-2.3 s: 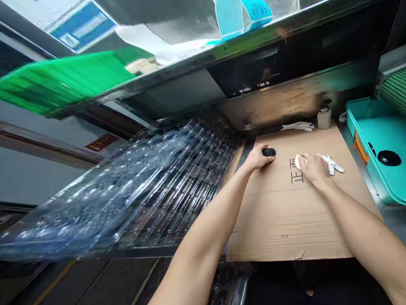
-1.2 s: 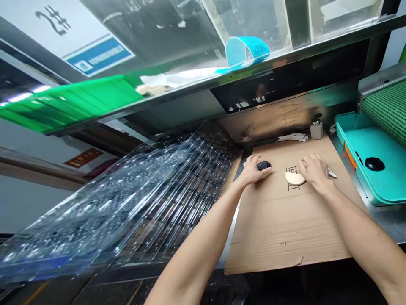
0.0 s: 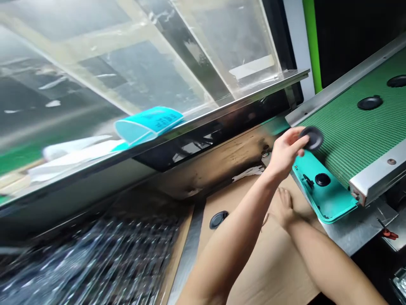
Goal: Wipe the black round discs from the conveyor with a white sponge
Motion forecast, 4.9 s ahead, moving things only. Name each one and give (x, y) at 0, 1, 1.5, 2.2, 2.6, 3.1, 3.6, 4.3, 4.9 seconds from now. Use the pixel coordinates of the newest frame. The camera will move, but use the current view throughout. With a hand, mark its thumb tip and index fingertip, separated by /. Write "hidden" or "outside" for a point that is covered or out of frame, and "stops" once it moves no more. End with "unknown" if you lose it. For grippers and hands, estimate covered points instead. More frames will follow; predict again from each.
black round disc: (311, 138) (223, 227) (226, 231) (215, 240) (214, 237) (214, 237) (230, 237) (231, 241) (231, 241)
white cloth glove: hidden (204, 248) (198, 248) (191, 264) (199, 262) (210, 248) (205, 255) hidden hidden
left hand: (309, 138)/(306, 133) (215, 222)/(221, 218) (221, 222)/(226, 221) (207, 228)/(215, 228) (214, 228)/(220, 226) (210, 225)/(219, 226) (223, 222)/(234, 227) (220, 224)/(236, 238) (220, 222)/(238, 235)
right hand: (271, 198)/(269, 194) (225, 227)/(227, 222) (228, 229)/(230, 227) (213, 237)/(222, 229) (222, 233)/(227, 231) (229, 223)/(233, 217) (223, 234)/(224, 232) (229, 232)/(232, 233) (232, 230)/(235, 230)

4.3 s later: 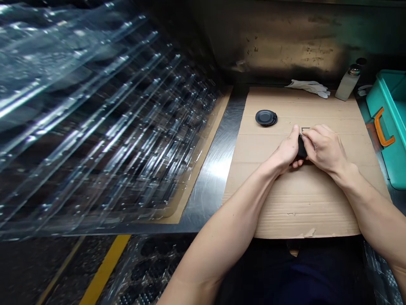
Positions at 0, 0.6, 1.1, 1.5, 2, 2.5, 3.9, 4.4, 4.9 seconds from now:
black round disc: (301, 147) (301, 147) (297, 138) (299, 138) (301, 141) (298, 138) (295, 133) (294, 129) (292, 130)
white half-round sponge: hidden hidden hidden hidden hidden hidden (304, 122) (312, 119) (309, 127)
white cloth glove: hidden hidden (306, 136) (303, 134) (302, 134) (305, 167) (322, 167) stops
left hand: (300, 121)/(307, 148) (301, 120)/(309, 146) (293, 115)/(305, 139) (292, 117)/(299, 137) (294, 122)/(298, 140) (289, 121)/(303, 134) (290, 123)/(303, 121) (285, 119)/(299, 118) (282, 119)/(296, 119)
right hand: (305, 137)/(300, 141) (305, 137)/(301, 140) (304, 133)/(303, 135) (302, 140)/(299, 144) (303, 139)/(298, 141) (303, 147)/(300, 152) (294, 137)/(292, 130) (308, 131)/(304, 123) (308, 139)/(305, 134)

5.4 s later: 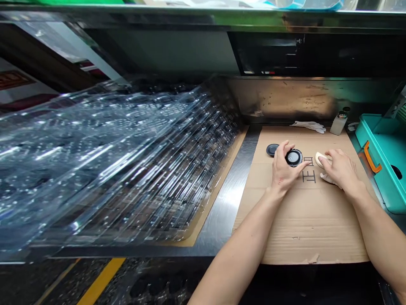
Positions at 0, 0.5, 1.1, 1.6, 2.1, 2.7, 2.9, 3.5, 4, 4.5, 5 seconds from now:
stack of black round discs: (273, 150) (273, 150) (273, 150) (273, 150) (273, 150) (273, 150) (273, 150) (278, 153) stops
black round disc: (294, 158) (294, 157) (305, 164) (291, 160) (271, 146) (277, 150) (278, 149) (281, 150) (281, 150) (281, 150) (269, 149)
left hand: (306, 159)/(288, 142) (310, 163)/(289, 139) (310, 167)/(301, 144) (290, 149)/(290, 156) (275, 147)/(269, 137) (280, 147)/(279, 145) (281, 149)/(278, 146) (286, 161)/(285, 147) (286, 160)/(284, 147) (287, 161)/(284, 147) (269, 136)/(278, 140)
right hand: (321, 158)/(326, 158) (315, 163)/(316, 166) (307, 165)/(307, 170) (319, 160)/(319, 157) stops

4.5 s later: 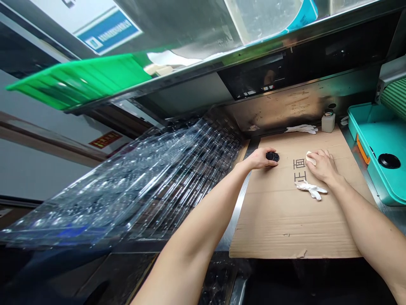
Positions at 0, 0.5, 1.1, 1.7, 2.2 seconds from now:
black round disc: (272, 155) (254, 157) (259, 172) (256, 157) (271, 155)
left hand: (277, 164)/(276, 152) (250, 145)/(263, 147) (247, 159)/(270, 160) (267, 161)/(264, 149) (275, 164)/(275, 150)

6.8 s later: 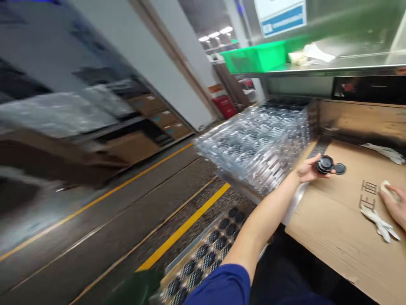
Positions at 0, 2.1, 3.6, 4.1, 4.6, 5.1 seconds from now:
stack of black round discs: (339, 169) (325, 169) outside (338, 287) (329, 279) (333, 288)
white half-round sponge: hidden (359, 175) (390, 196) stops
left hand: (323, 154)/(335, 160) (337, 179)/(333, 165) outside (340, 265)/(343, 276) (337, 279)/(334, 273) (332, 269)/(338, 279)

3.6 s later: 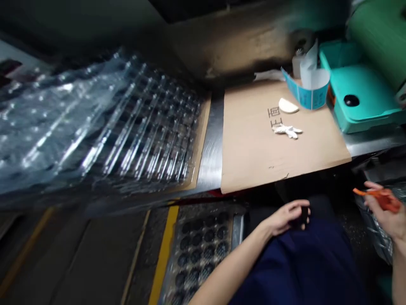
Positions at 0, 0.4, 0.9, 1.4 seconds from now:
stack of black round discs: (299, 218) (288, 191) (282, 192) (286, 194)
orange air blow gun: (384, 199) (308, 227) (304, 221) (302, 223)
left hand: (300, 210)/(308, 206) (283, 179)/(289, 183) (285, 188)/(284, 186) (281, 185)/(286, 187)
right hand: (367, 197)/(369, 187) (308, 229)/(316, 237) (303, 224)/(312, 233) (302, 226)/(310, 233)

